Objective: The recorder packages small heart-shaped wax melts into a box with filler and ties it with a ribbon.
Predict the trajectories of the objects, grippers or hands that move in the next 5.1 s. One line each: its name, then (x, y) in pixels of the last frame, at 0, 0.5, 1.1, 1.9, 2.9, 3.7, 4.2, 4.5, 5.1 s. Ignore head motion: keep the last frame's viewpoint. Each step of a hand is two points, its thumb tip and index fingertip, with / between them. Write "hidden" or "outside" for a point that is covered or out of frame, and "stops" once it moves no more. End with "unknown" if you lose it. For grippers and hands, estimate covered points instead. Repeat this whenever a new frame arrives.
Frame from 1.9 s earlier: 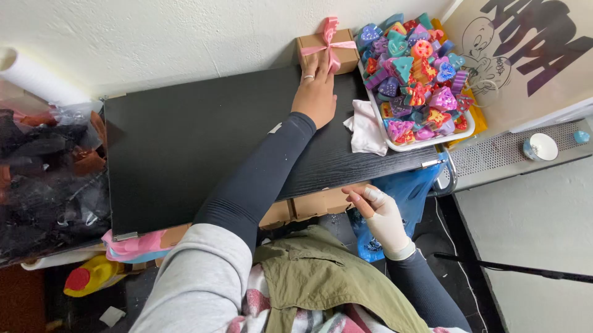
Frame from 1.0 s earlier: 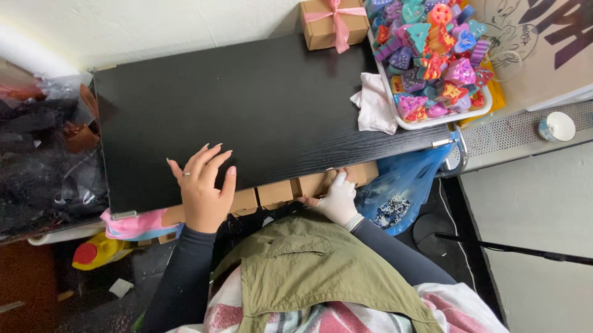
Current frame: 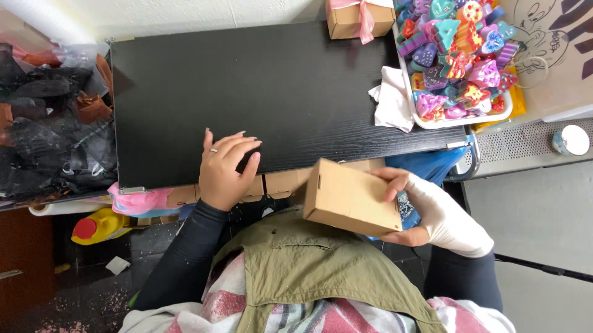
plain cardboard box with hinged lid: (352, 197) (262, 148) (269, 130) (252, 161) (276, 126) (284, 131) (290, 125) (306, 134) (299, 137)
white wiping cloth: (393, 100) (393, 100) (393, 100) (393, 113) (306, 145) (330, 189) (388, 141) (350, 159) (346, 164)
left hand: (255, 152)/(256, 144) (265, 193)/(252, 138) (286, 168)/(285, 149) (270, 185)/(277, 152) (285, 171)/(284, 162) (287, 170)/(287, 162) (297, 167)/(278, 159) (299, 161)/(288, 158) (276, 89)/(277, 83)
right hand: (384, 241)/(387, 202) (299, 202)/(313, 183) (295, 188)/(310, 184) (377, 135)/(391, 120) (324, 179)/(305, 168) (308, 182)/(323, 170) (377, 130)/(395, 121) (325, 163)/(345, 121) (323, 168)/(329, 164)

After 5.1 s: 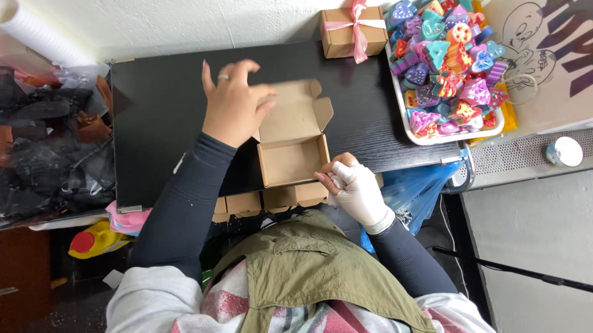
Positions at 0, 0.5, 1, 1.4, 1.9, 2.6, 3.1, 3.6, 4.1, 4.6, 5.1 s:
white wiping cloth: (340, 173) (389, 157) (435, 141) (358, 201) (363, 177) (316, 189) (308, 208) (338, 201) (347, 195) (463, 142) (506, 100)
magenta tree-shaped wax melt: (423, 121) (423, 121) (423, 121) (324, 199) (315, 216) (312, 209) (294, 174) (320, 177) (318, 181) (237, 156) (250, 161)
left hand: (271, 102)/(272, 96) (305, 190)/(303, 164) (297, 185)/(303, 176) (317, 199)/(322, 169) (301, 219)/(324, 182) (306, 225)/(307, 157) (305, 189)/(298, 154) (310, 188)/(324, 164) (318, 195)/(322, 191) (235, 163)/(231, 146) (247, 171)/(245, 153)
right hand: (318, 177)/(323, 173) (398, 136)/(428, 128) (414, 127)/(453, 113) (331, 211)/(334, 171) (362, 185)/(361, 156) (326, 203)/(316, 192) (326, 219)/(320, 202) (315, 189)/(331, 191) (319, 188)/(343, 189) (448, 125)/(453, 135) (471, 103)/(499, 88)

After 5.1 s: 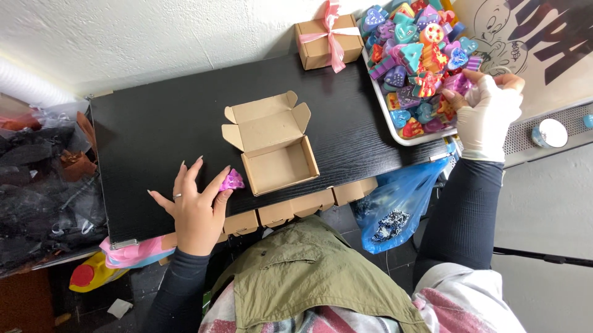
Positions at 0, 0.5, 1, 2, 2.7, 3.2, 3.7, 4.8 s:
white wiping cloth: (473, 94) (473, 66) (465, 60) (312, 205) (287, 218) (293, 210) (276, 211) (455, 100)
magenta tree-shaped wax melt: (233, 180) (219, 192) stops
blue heart wax melt: (458, 57) (458, 57) (456, 56) (279, 201) (274, 235) (265, 214) (289, 227) (182, 196)
left hand: (231, 190)/(228, 172) (232, 190)/(228, 172) (230, 188)/(224, 171) (287, 212)/(277, 182) (275, 242)/(255, 184) (276, 220)/(265, 195) (294, 234)/(289, 211) (195, 204)/(174, 190)
right hand: (444, 99)/(468, 82) (452, 69)/(479, 47) (457, 71)/(464, 60) (298, 203)/(290, 174) (287, 236)/(284, 216) (297, 214)/(290, 208) (320, 219)/(288, 185) (452, 81)/(464, 69)

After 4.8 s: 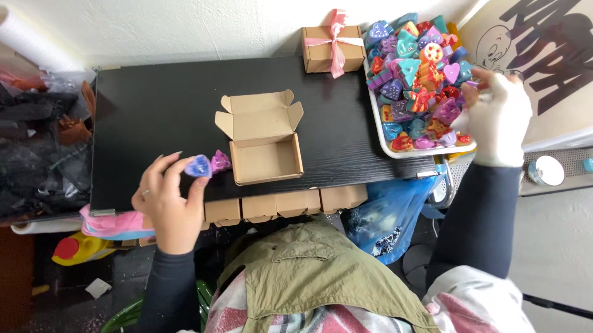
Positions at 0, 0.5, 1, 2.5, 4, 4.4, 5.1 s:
white wiping cloth: (465, 111) hidden hidden (313, 188) (314, 219) (359, 162) (385, 117)
blue heart wax melt: (198, 167) (206, 165) (211, 161) (220, 155) stops
pink heart wax melt: (451, 72) (459, 72) (477, 60) (302, 203) (297, 206) (221, 182) (207, 172)
left hand: (209, 177)/(191, 161) (210, 177)/(200, 161) (216, 173)/(205, 159) (301, 217)/(284, 174) (304, 224)/(309, 189) (232, 193)/(223, 169) (212, 176)/(196, 159)
right hand: (464, 93)/(476, 83) (450, 80)/(466, 64) (470, 69)/(489, 65) (311, 206)/(305, 184) (314, 207)/(289, 197) (359, 179)/(354, 166) (343, 148)/(378, 120)

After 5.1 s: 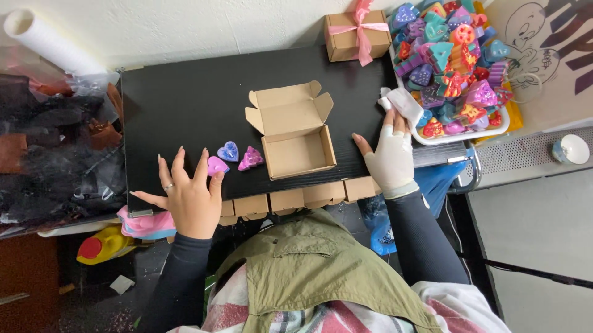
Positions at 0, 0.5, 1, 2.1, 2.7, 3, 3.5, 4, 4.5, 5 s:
bunch of shredded paper filler: hidden hidden hidden hidden hidden (393, 210) (433, 199) (411, 204) (394, 214) (401, 206)
left hand: (222, 171)/(205, 154) (212, 164)/(190, 141) (194, 174)/(165, 149) (365, 220)/(365, 215) (372, 222)/(379, 196) (376, 229)/(383, 199) (371, 220)/(370, 208) (382, 229)/(386, 201) (378, 215)/(380, 209) (378, 216)/(377, 210)
right hand: (356, 138)/(394, 108) (442, 192)/(438, 191) (393, 215)/(417, 210) (364, 215)/(396, 199) (392, 213)/(396, 204) (391, 215)/(388, 204) (440, 195)/(427, 190) (444, 190)/(417, 205) (384, 227)/(387, 203) (420, 190)/(408, 190)

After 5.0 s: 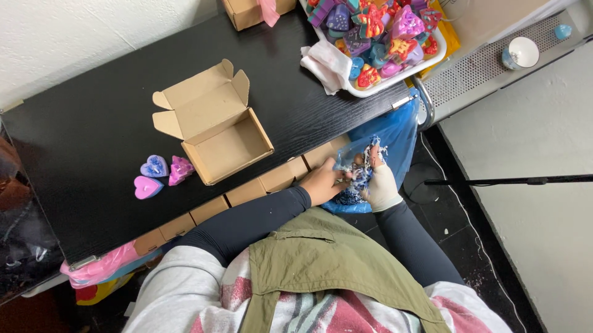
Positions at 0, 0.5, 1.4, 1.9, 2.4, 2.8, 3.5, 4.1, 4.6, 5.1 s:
bunch of shredded paper filler: (365, 169) (401, 157) (378, 161) (267, 190) (252, 192) (207, 148) (221, 151) (225, 153) (229, 161) (224, 161)
left hand: (347, 185)/(346, 179) (358, 196)/(366, 166) (345, 186)/(358, 179) (251, 138)/(294, 121) (234, 173)/(259, 149) (209, 142)/(197, 107) (242, 187)/(218, 175) (237, 196)/(217, 170) (233, 197)/(211, 176) (226, 192)/(205, 182)
right hand: (379, 148)/(367, 152) (416, 127)/(408, 142) (396, 134)/(375, 117) (263, 223)/(253, 165) (248, 158)/(221, 128) (269, 149)/(268, 117) (255, 184)/(242, 165) (253, 184)/(251, 154) (256, 188)/(251, 158) (247, 193)/(243, 163)

